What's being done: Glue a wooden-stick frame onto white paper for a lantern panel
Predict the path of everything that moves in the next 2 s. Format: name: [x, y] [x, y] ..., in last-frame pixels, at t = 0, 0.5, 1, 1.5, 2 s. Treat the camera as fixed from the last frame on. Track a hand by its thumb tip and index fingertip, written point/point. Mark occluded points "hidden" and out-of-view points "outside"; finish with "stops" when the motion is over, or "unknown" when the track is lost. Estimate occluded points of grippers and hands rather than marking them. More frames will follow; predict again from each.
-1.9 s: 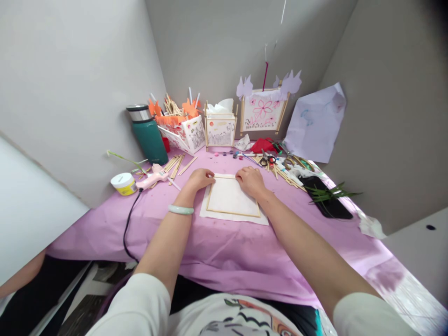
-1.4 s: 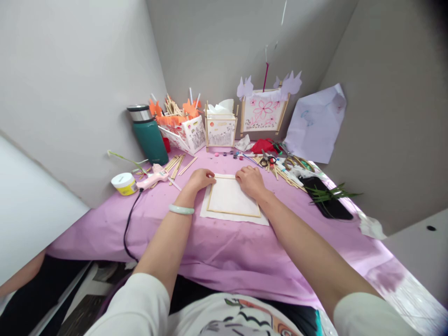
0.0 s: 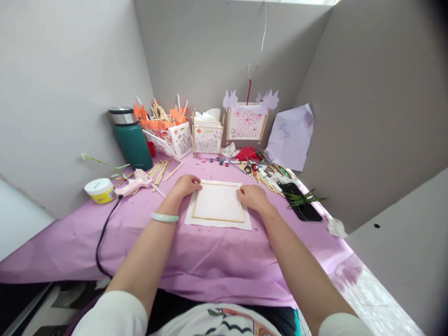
right hand: [240, 190]/[240, 194] [240, 191]/[240, 195] [240, 189]/[241, 194] [240, 186]/[242, 192] [214, 218]/[220, 218]

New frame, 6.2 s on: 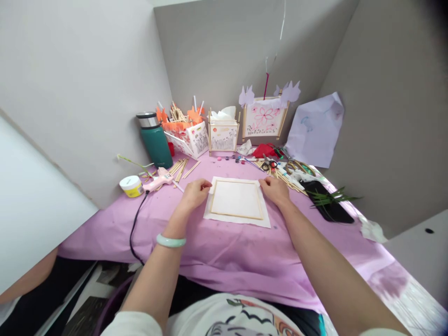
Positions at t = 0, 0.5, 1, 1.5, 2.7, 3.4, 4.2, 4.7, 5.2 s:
wooden stick: [259, 201] [260, 200] [260, 200] [259, 201] [255, 190] [255, 190] [259, 201] stops
left hand: [207, 188]/[212, 187] [209, 195]/[212, 191] [208, 196]/[212, 190] [208, 196]/[212, 190] [208, 198]/[212, 191] [209, 198]/[212, 191] [208, 196]/[212, 191] [208, 196]/[212, 192] [207, 191]/[210, 190]
right hand: [261, 180]/[262, 186] [260, 187]/[261, 191] [259, 188]/[260, 191] [259, 188]/[260, 191] [230, 214]/[234, 215] [231, 212]/[235, 213] [253, 190]/[256, 196] [256, 188]/[258, 194] [257, 185]/[259, 193]

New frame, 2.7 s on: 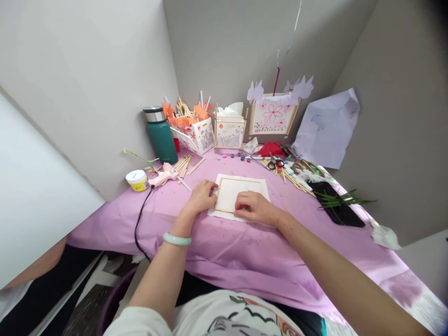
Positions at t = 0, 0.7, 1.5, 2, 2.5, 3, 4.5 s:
wooden stick: [262, 189] [262, 189] [266, 201] [268, 200] [269, 199] [273, 198] [273, 198]
left hand: [213, 195]/[217, 188] [213, 195]/[217, 188] [213, 193]/[216, 188] [212, 193]/[217, 189] [212, 188]/[215, 187] [217, 176]/[219, 176] [221, 178]/[221, 177]
right hand: [235, 212]/[238, 214] [236, 210]/[240, 212] [259, 189]/[262, 195] [261, 187]/[264, 194] [263, 184]/[265, 192] [245, 176]/[244, 178] [243, 178]/[243, 179]

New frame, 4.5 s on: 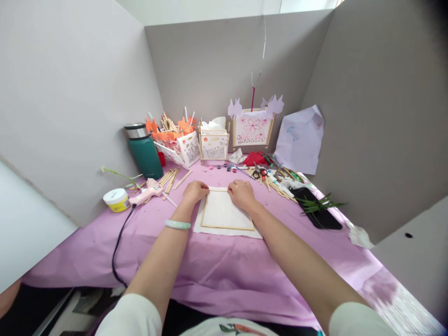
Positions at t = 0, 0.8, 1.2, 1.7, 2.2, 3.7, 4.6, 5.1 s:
right hand: [229, 189]/[230, 190] [253, 183]/[251, 185] [249, 191]/[246, 192] [244, 195]/[248, 197] [247, 194]/[249, 197] [247, 190]/[245, 192] [246, 195]/[249, 197] [249, 191]/[251, 197]

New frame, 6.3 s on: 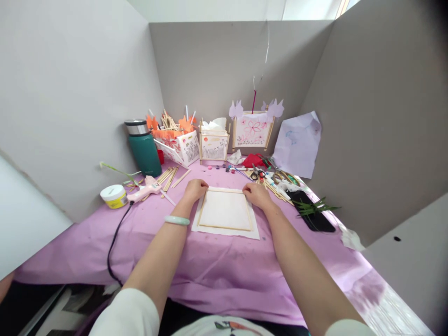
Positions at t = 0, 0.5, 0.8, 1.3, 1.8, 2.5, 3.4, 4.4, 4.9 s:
left hand: [205, 188]/[208, 188] [205, 189]/[207, 188] [204, 189]/[208, 188] [205, 189]/[206, 189] [205, 193]/[204, 193] [204, 193]/[203, 192] [206, 192]/[207, 189] [202, 188]/[203, 188] [197, 195]/[199, 195]

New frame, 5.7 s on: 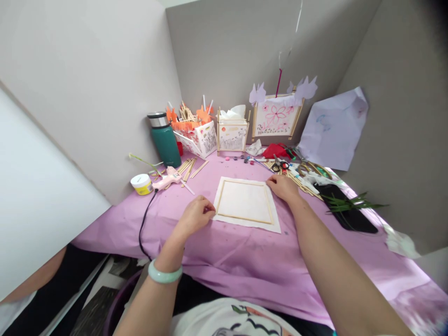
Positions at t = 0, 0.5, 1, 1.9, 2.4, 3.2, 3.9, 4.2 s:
wooden stick: [244, 218] [243, 219] [244, 219] [245, 219] [230, 216] stops
left hand: [212, 213]/[215, 214] [212, 214]/[215, 215] [214, 213]/[216, 214] [224, 205]/[223, 206] [268, 221]/[269, 221] stops
right hand: [268, 181]/[268, 183] [268, 181]/[267, 184] [268, 180]/[266, 182] [266, 185]/[273, 193] [265, 186]/[273, 195] [265, 191]/[269, 196] stops

